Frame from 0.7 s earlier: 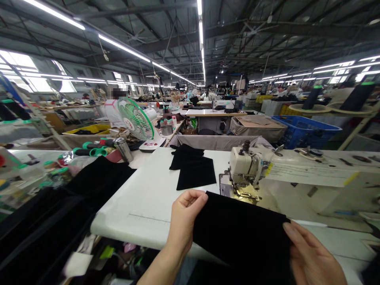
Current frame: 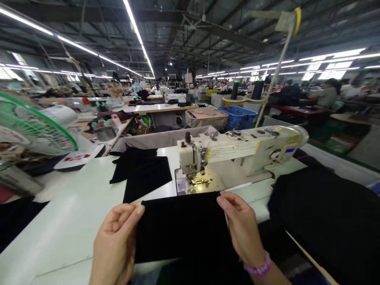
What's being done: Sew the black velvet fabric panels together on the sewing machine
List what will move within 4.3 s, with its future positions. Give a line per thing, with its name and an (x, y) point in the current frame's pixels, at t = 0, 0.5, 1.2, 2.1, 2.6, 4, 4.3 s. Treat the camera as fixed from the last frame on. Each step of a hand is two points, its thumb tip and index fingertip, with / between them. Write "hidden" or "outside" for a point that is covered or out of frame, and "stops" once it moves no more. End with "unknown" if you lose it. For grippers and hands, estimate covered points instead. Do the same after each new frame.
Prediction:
black velvet panel: (181, 230) (178, 230) (169, 241) (169, 224) (167, 194) (155, 173) (152, 177)
left hand: (145, 210)/(131, 210) (138, 208)/(120, 216) (182, 194)/(181, 194) (191, 201)/(191, 200) (187, 222)/(198, 214) (167, 185)/(163, 170) (180, 189)/(180, 180)
right hand: (219, 197)/(219, 195) (215, 201)/(218, 199) (212, 258)/(199, 260) (211, 240)/(199, 239) (201, 215)/(195, 217) unknown

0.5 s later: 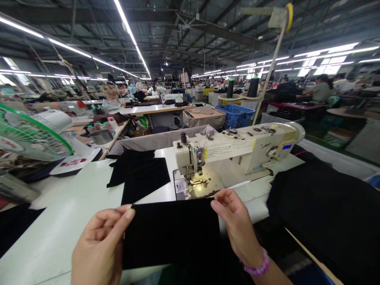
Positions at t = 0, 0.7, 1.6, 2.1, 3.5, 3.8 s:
black velvet panel: (174, 234) (168, 244) (168, 227) (165, 196) (153, 175) (150, 179)
left hand: (134, 212)/(117, 221) (182, 195)/(180, 195) (191, 202)/(190, 201) (187, 223)/(198, 215) (166, 187)/(162, 172) (179, 190)/(179, 181)
right hand: (213, 202)/(217, 199) (212, 259)/(199, 262) (211, 241)/(198, 241) (201, 216)/(195, 218) unknown

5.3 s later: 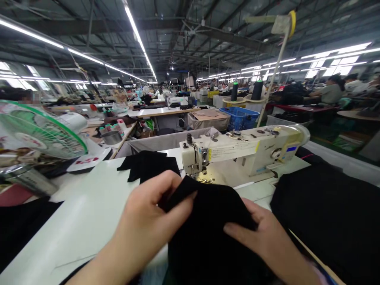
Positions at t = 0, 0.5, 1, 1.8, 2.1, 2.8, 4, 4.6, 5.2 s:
black velvet panel: (211, 230) (176, 171) (184, 234) (180, 220) (179, 225) (176, 224) (162, 221) (177, 226) (176, 216)
right hand: (224, 227)/(219, 203) (256, 165)/(260, 154) (225, 252)/(221, 261) (203, 195)/(204, 196) (208, 196)/(209, 191) (218, 195)/(219, 193) (207, 253)/(204, 242) (215, 241)/(206, 241) (213, 233)/(204, 235)

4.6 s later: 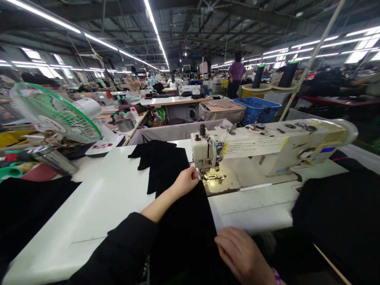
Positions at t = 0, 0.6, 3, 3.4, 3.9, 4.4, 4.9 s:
black velvet panel: (184, 226) (183, 214) (163, 165) stops
black velvet panel: (340, 218) (340, 218) (294, 241) (254, 251) (193, 152) (197, 244) (201, 215)
left hand: (196, 180)/(196, 179) (198, 175)/(198, 170) (244, 263)/(255, 213) (204, 187)/(200, 197) unknown
right hand: (224, 244)/(214, 242) (222, 235)/(212, 235) (262, 243)/(270, 255) (247, 274)/(241, 215) (289, 146)/(275, 144) (237, 249)/(229, 251) (222, 192)/(225, 194)

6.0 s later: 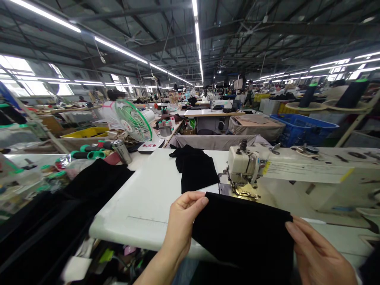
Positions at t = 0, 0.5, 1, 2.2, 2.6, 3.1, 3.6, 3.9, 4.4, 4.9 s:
black velvet panel: (245, 237) (243, 239) (240, 236) (217, 230) (215, 220) (216, 216) (216, 220) (216, 221) (214, 201) (212, 182)
left hand: (208, 198)/(205, 197) (208, 197)/(202, 201) (205, 200)/(193, 198) (228, 190)/(228, 188) (231, 186)/(230, 184) (229, 185)/(229, 183) (231, 197)/(234, 196) (231, 198)/(236, 194) (227, 239)/(241, 233) (229, 203)/(236, 203)
right hand: (288, 224)/(286, 220) (287, 225)/(287, 221) (282, 218)/(280, 219) (261, 262)/(249, 257) (256, 250)/(245, 247) (255, 249)/(245, 247) (252, 248)/(243, 248) (253, 246)/(243, 247) (253, 239)/(240, 228) (242, 205)/(237, 204)

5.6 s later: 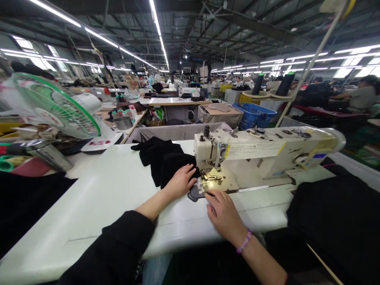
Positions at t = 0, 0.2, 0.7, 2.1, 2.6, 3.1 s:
black velvet panel: (176, 168) (174, 187) (178, 218) (160, 197) (169, 167) (177, 138)
left hand: (195, 180)/(197, 171) (196, 202)/(196, 192) (197, 182)/(195, 177) (180, 168)/(179, 167) unknown
right hand: (211, 205)/(204, 198) (215, 210)/(207, 206) (208, 233)/(200, 228) (185, 213)/(182, 200) (261, 212)/(255, 208) (309, 219)/(307, 224)

